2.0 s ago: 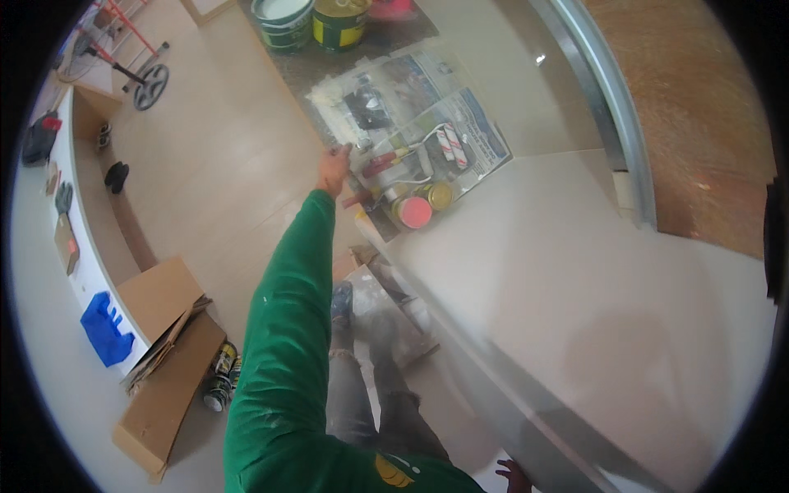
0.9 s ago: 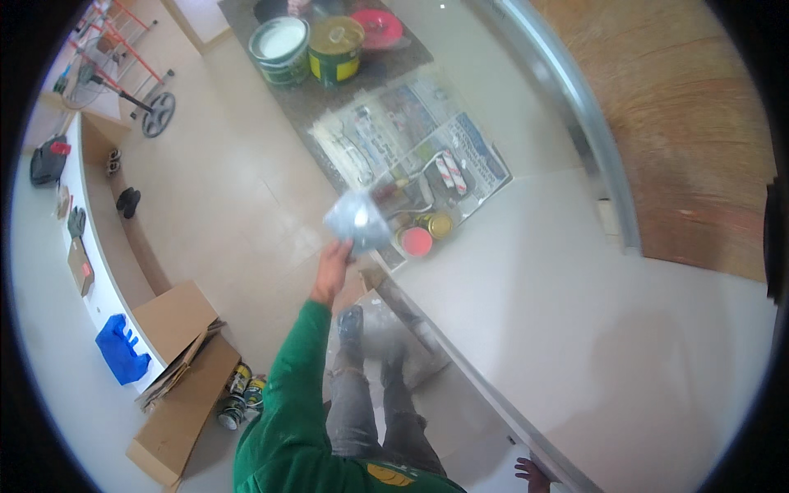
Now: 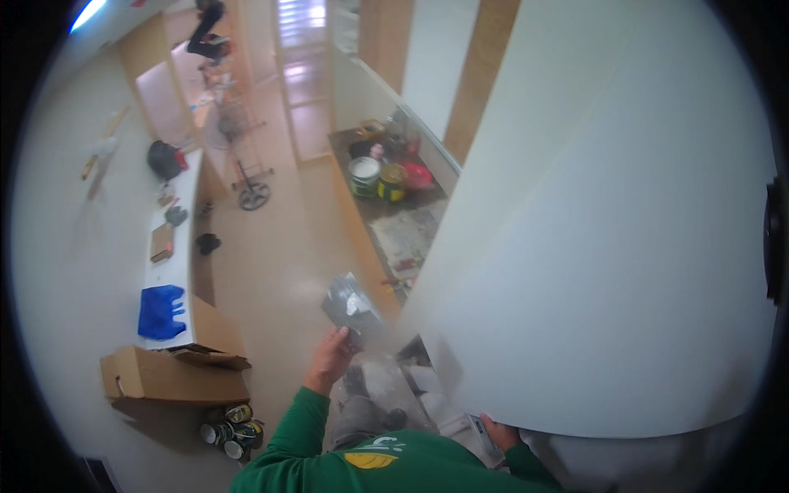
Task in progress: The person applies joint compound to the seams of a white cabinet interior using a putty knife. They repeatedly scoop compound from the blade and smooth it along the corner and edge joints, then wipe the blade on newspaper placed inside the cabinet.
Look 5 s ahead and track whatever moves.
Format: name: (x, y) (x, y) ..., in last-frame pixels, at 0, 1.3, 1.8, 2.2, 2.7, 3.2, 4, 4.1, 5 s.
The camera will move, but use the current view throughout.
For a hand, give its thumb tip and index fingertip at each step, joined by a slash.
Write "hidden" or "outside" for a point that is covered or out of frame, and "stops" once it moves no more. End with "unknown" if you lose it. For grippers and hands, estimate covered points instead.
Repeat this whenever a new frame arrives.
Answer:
wide metal putty knife with compound: (351, 309) (246, 384) (480, 388) (558, 348) (532, 347) (532, 351) (531, 331) (526, 327) (117, 200)
wide metal putty knife: hidden (235, 373) hidden hidden hidden (573, 374) (559, 390) (536, 388) (486, 251)
left hand: (343, 329)/(353, 325) (237, 396)/(256, 389) (422, 415)/(433, 409) (515, 379)/(516, 370) (504, 359)/(498, 349) (499, 361)/(507, 335) (523, 315)/(522, 315) (520, 308)/(519, 310) (53, 272)/(59, 222)
right hand: (482, 417)/(489, 406) (356, 392)/(357, 372) (414, 373)/(417, 349) (519, 386)/(538, 362) (514, 393)/(534, 375) (541, 407)/(557, 394) (548, 409)/(532, 403) (531, 405)/(521, 398) (484, 266)/(494, 253)

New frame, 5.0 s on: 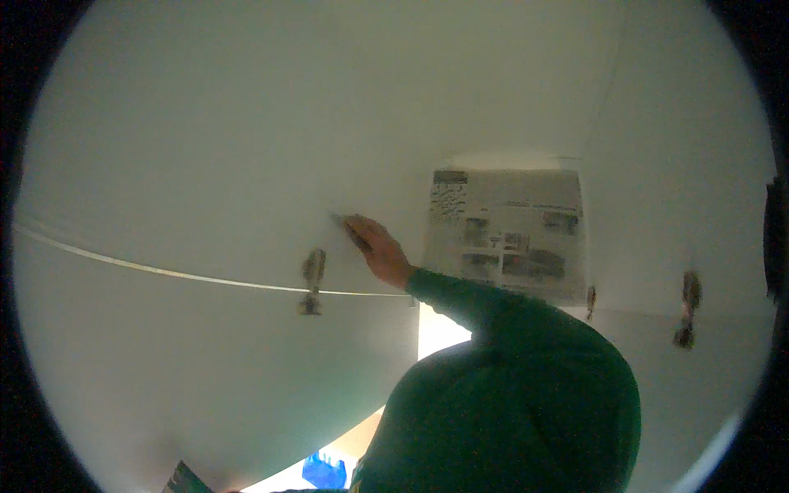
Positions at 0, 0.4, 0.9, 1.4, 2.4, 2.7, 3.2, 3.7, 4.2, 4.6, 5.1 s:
wide metal putty knife with compound: (185, 479) hidden hidden hidden outside outside (227, 487) (198, 480) outside hidden hidden
wide metal putty knife: (348, 228) (387, 106) (361, 125) (336, 130) (243, 84) outside outside outside (401, 90) (403, 255) (433, 258)
left hand: outside outside outside outside outside (227, 492)/outside outside outside outside outside (197, 487)/outside
right hand: (361, 237)/(355, 220) (393, 111)/(390, 106) (368, 133)/(363, 120) (344, 119)/(338, 104) (263, 63)/(264, 58) outside outside outside (396, 105)/(398, 103) (410, 256)/(405, 237) (430, 257)/(432, 256)

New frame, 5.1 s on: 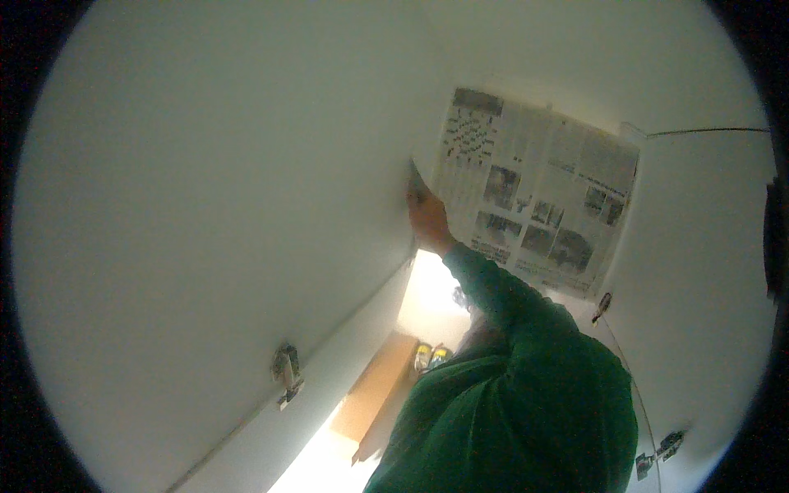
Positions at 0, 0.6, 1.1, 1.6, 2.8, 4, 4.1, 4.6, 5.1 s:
wide metal putty knife: (417, 182) (439, 101) (445, 86) (447, 80) (425, 20) (410, 38) (409, 20) (312, 50) hidden
left hand: (198, 485)/outside (187, 469)/(178, 483) (176, 455)/(167, 470) (173, 459)/(164, 472) (182, 456)/(176, 466) (208, 474)/(204, 480) (209, 476)/(206, 482) (221, 481)/(217, 485) (223, 473)/(222, 478)
right hand: (413, 183)/(416, 178) (430, 121)/(437, 122) (436, 95)/(442, 93) (446, 84)/(451, 81) (426, 37)/(424, 25) (433, 33)/(402, 15) (434, 22)/(403, 2) (307, 38)/(294, 18) unknown

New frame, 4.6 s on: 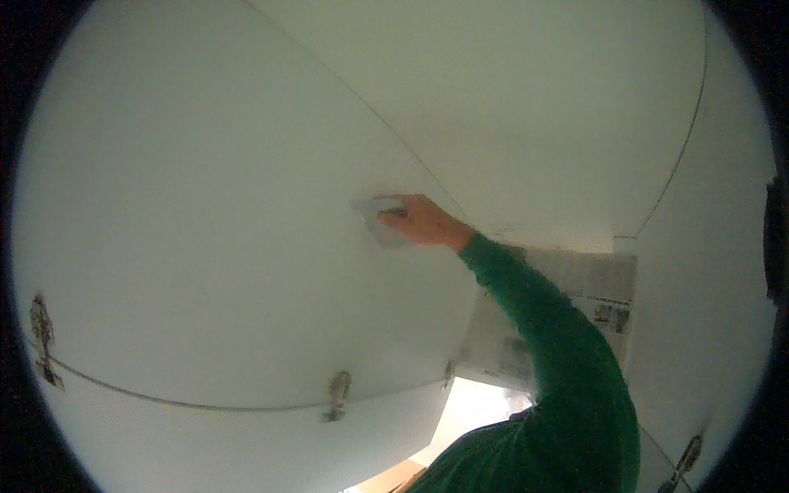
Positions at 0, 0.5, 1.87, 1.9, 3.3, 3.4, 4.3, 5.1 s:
wide metal putty knife with compound: hidden outside outside outside (374, 456) (370, 439) (373, 429) (506, 333)
wide metal putty knife: (385, 221) (355, 88) (405, 247) (428, 254) (345, 463) outside (425, 438) (536, 351)
left hand: outside outside outside outside (343, 450)/(362, 434) (343, 457)/(363, 437) (359, 414)/(379, 404) (495, 323)/(495, 316)
right hand: (383, 215)/(378, 205) (352, 104)/(358, 96) (406, 251)/(406, 245) (425, 265)/(422, 257) (377, 483)/(361, 473) outside (457, 459)/(429, 451) (537, 365)/(538, 356)

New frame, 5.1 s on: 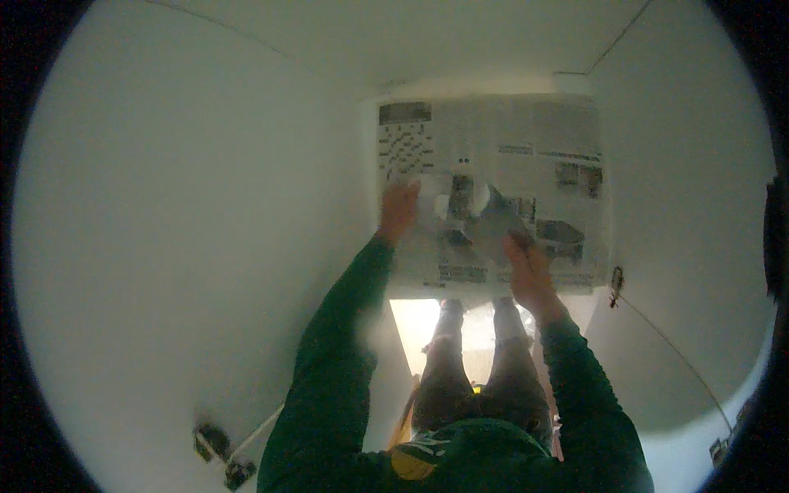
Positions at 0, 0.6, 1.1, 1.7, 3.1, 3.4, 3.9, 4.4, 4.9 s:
wide metal putty knife with compound: (434, 203) (438, 181) (434, 174) (433, 174) (428, 192) stops
wide metal putty knife: (493, 222) (318, 99) (312, 100) (304, 99) (336, 103) (296, 91) (368, 118) (364, 121) (356, 116)
left hand: (415, 195)/(412, 186) (413, 168)/(408, 165) (413, 164)/(408, 162) (414, 165)/(409, 162) (418, 170)/(411, 160) (422, 180)/(421, 166) (417, 173)/(410, 160) (421, 177)/(412, 161) (421, 176)/(411, 154)
right hand: (504, 243)/(497, 227) (330, 120)/(327, 95) (328, 122)/(321, 95) (323, 119)/(316, 94) (330, 94)/(332, 101) (294, 84)/(296, 86) (370, 120)/(369, 116) (363, 113)/(361, 108) (351, 108)/(355, 109)

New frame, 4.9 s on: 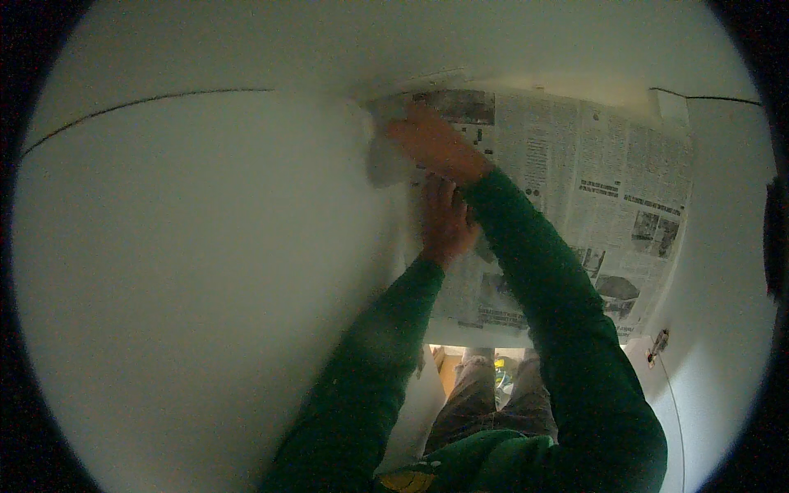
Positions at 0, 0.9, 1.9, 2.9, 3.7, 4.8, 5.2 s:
wide metal putty knife: (388, 143) (390, 131) (368, 149) (377, 133) (413, 144) (400, 139) (391, 136)
right hand: (381, 134)/(385, 127) (390, 125)/(380, 111) (356, 130)/(363, 121) (364, 108)/(366, 110) (422, 136)/(416, 126) (409, 129)/(400, 118) (383, 118)/(376, 109)

